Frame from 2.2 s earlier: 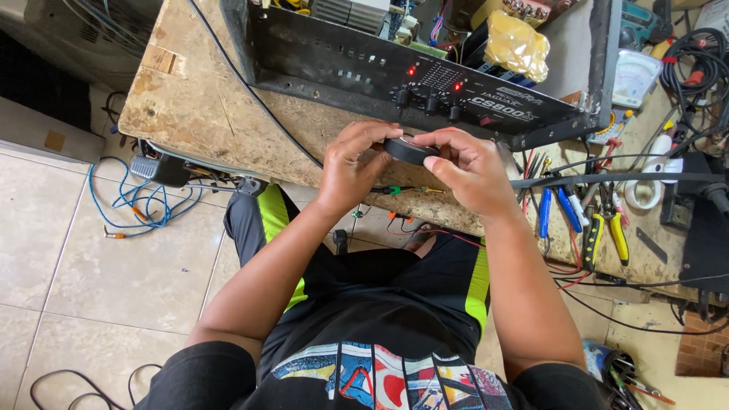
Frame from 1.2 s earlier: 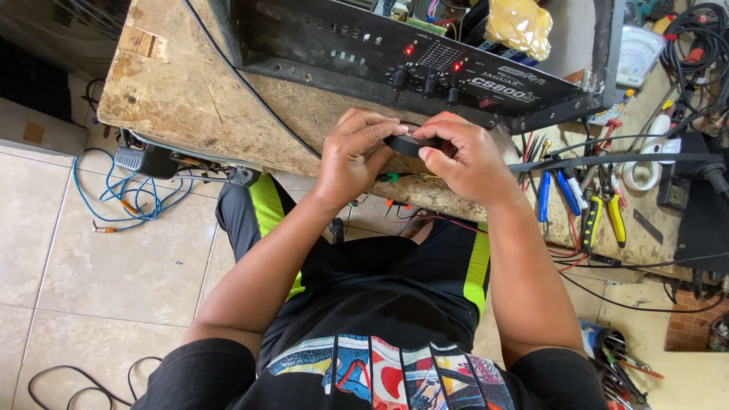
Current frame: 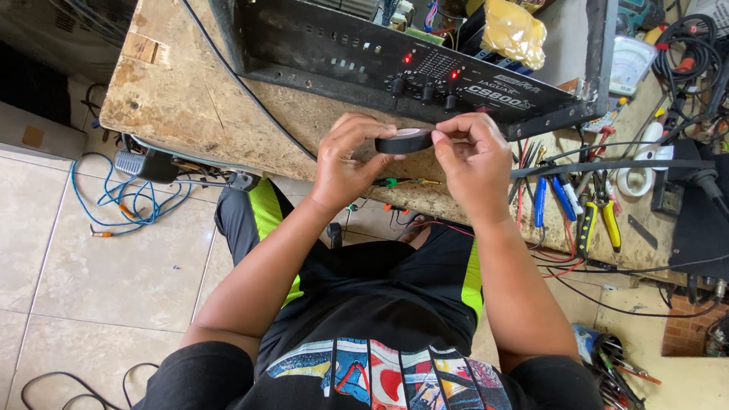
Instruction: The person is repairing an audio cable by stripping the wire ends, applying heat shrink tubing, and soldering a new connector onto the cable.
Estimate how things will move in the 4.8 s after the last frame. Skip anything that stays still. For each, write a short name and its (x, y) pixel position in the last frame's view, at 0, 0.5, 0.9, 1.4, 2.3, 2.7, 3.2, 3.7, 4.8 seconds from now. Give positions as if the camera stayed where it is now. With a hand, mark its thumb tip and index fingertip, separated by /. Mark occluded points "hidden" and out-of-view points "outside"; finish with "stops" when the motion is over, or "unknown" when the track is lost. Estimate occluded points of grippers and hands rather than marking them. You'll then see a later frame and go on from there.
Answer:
black electrical tape roll: (404, 141) (402, 148) (402, 147) (403, 149) (411, 156) (457, 199) (425, 224) (420, 209) (422, 198)
black audio cable with gold plug and green band: (391, 182) (391, 182) (391, 182) (391, 182) (391, 182) (391, 182) (395, 186) (402, 190) (419, 213)
left hand: (403, 151)/(394, 133) (401, 158)/(399, 145) (398, 161)/(398, 145) (404, 165)/(398, 152) (414, 165)/(408, 150) (431, 202)/(434, 152) (411, 189)/(412, 177) (405, 191)/(411, 182) (431, 212)/(432, 210)
right hand: (438, 139)/(439, 131) (425, 152)/(428, 144) (432, 153)/(429, 149) (429, 154)/(428, 154) (445, 153)/(438, 155) (461, 213)/(466, 197) (421, 242)/(432, 224) (406, 226)/(421, 211) (454, 215)/(435, 213)

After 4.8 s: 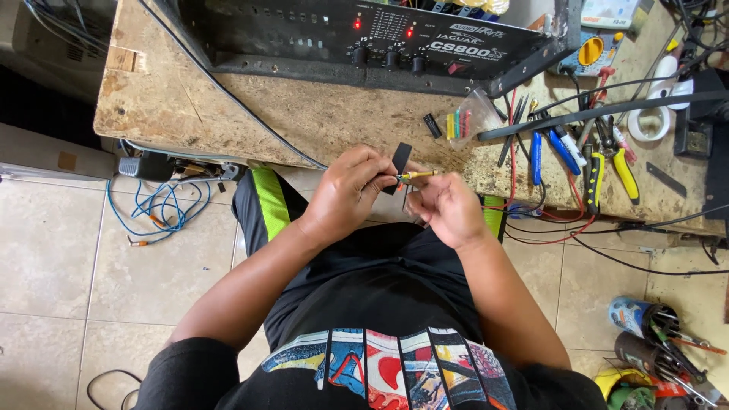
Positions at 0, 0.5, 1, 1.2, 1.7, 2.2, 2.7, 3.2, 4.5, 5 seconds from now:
black electrical tape roll: (398, 166) (416, 144) (408, 173) (406, 187) (408, 197) (427, 159) (408, 153) (427, 169) (395, 218) (407, 235)
black audio cable with gold plug and green band: (387, 179) (400, 181) (374, 173) (377, 172) (388, 178) (413, 200) (392, 177) (401, 154) (377, 181) (391, 200)
left hand: (397, 176)/(398, 173) (407, 183)/(401, 183) (386, 172)/(390, 153) (391, 167)/(400, 155) (400, 177)/(399, 172) (421, 198)/(420, 196) (398, 177)/(386, 182) (405, 163)/(412, 144) (395, 190)/(396, 186) (414, 211)/(414, 207)
right hand: (432, 179)/(413, 180) (434, 137)/(416, 136) (403, 206)/(412, 181) (405, 207)/(411, 204) (410, 212)/(401, 200) (472, 143)/(415, 151) (415, 179)/(407, 168) (410, 185)/(422, 177) (649, 176)/(650, 164) (659, 194)/(666, 192)

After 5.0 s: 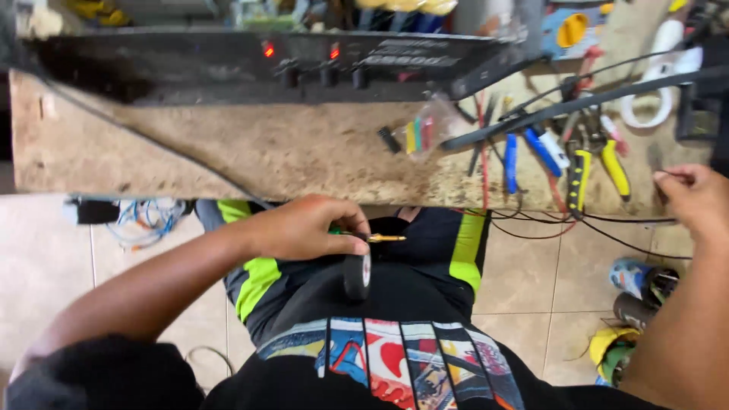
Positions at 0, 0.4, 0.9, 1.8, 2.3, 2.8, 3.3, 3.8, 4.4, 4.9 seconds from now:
black electrical tape roll: (358, 273) (339, 290) (340, 285) (336, 297) (332, 303) (329, 315) (323, 317) stops
black audio cable with gold plug and green band: (341, 233) (331, 249) (342, 252) (344, 267) (361, 258) (353, 270) (339, 278) stops
flat metal cutter blade: (656, 163) (665, 165) (381, 275) (367, 282) (354, 334) (368, 306) (351, 303) (344, 294) stops
left hand: (363, 249)/(367, 238) (347, 294)/(361, 253) (358, 290)/(362, 246) (358, 310)/(354, 263) (360, 264)/(363, 261) (352, 278)/(351, 273) (341, 329)/(349, 275) (344, 329)/(347, 279) (343, 322)/(348, 275) (345, 326)/(353, 274)
right hand: (657, 174)/(666, 171) (668, 175)/(648, 188) (403, 290)/(399, 279) (389, 299)/(384, 287) (367, 328)/(368, 325) (389, 312)/(386, 310) (378, 314)/(374, 307) (371, 310)/(359, 300) (355, 310)/(352, 297) (356, 311)/(351, 296)

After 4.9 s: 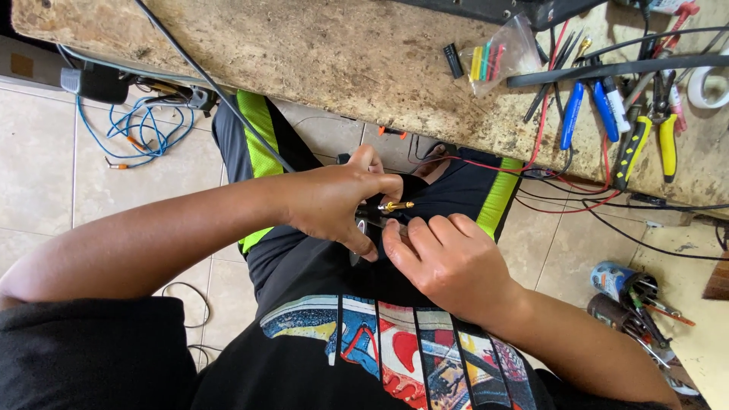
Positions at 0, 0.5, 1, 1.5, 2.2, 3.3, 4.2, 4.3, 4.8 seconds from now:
black electrical tape roll: (363, 237) (363, 241) (359, 240) (390, 235) outside outside hidden hidden hidden
black audio cable with gold plug and green band: (374, 208) (372, 209) (366, 216) (361, 198) (328, 125) (362, 143) (367, 170) (369, 171) (369, 186)
flat metal cutter blade: (380, 224) (383, 227) (416, 224) (371, 273) outside hidden hidden hidden hidden
left hand: (377, 258)/(391, 208) (378, 261)/(394, 210) (378, 262)/(385, 212) (387, 235)/(391, 173) (325, 141)/(324, 104) (372, 153)/(359, 98) (381, 181)/(378, 138) (383, 180)/(380, 146) (382, 190)/(383, 157)
right hand: (397, 240)/(391, 226) (399, 241)/(393, 228) (422, 236)/(415, 223) (395, 264)/(392, 264) outside outside (398, 168)/(396, 164) (401, 167)/(398, 166) (402, 197)/(396, 193)

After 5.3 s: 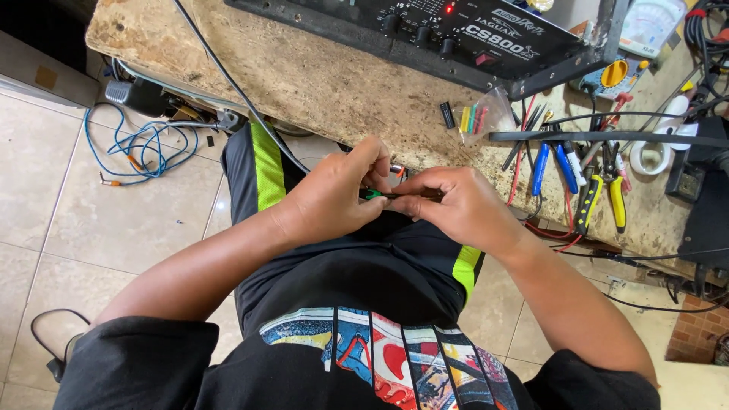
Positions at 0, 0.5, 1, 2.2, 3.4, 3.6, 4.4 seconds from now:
black audio cable with gold plug and green band: (374, 195) (386, 178) (374, 189) (372, 199) (382, 173) (385, 177) (378, 185)
black connector barrel sleeve: (448, 115) (448, 115) (448, 115) (448, 115) (450, 158) (437, 172) (419, 180)
left hand: (384, 205)/(385, 174) (368, 189)/(373, 172) (363, 192)/(369, 186) (369, 202)/(367, 205) (381, 179)/(387, 164) (383, 185)/(388, 170) (378, 189)/(381, 179)
right hand: (396, 204)/(394, 193) (408, 177)/(411, 174) (385, 206)/(381, 173) (382, 202)/(388, 191) (441, 164)/(440, 149) (426, 177)/(423, 164) (409, 187)/(412, 175)

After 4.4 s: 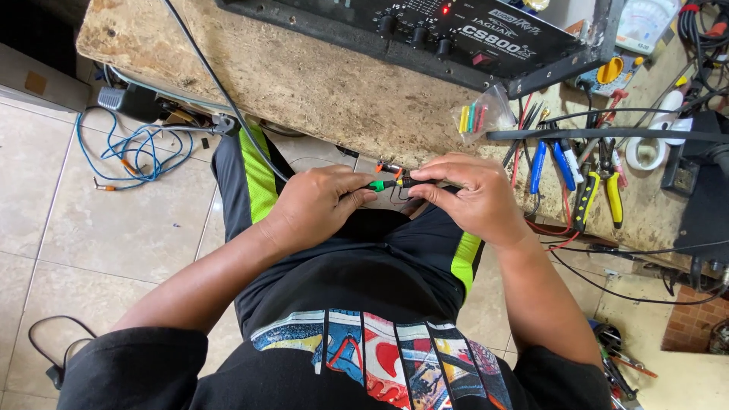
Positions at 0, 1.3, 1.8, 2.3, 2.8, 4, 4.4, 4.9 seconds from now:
black audio cable with gold plug and green band: (377, 186) (370, 188) (365, 179) (342, 144) (338, 122) (344, 122) stops
black connector barrel sleeve: (418, 180) (411, 184) (404, 171) (335, 101) (305, 101) (309, 102) (314, 96) (313, 93)
left hand: (376, 190)/(379, 179) (388, 188)/(394, 178) (396, 181)/(400, 154) (331, 115)/(336, 116) (299, 97)/(302, 85) (311, 101)/(317, 89) (319, 90)/(317, 85) (315, 84)/(312, 86)
right hand: (408, 188)/(410, 175) (406, 190)/(407, 176) (422, 174)/(423, 160) (334, 153)/(349, 136) (323, 117)/(323, 110) (328, 114)/(326, 114) (331, 109)/(331, 107) (332, 113)/(334, 111)

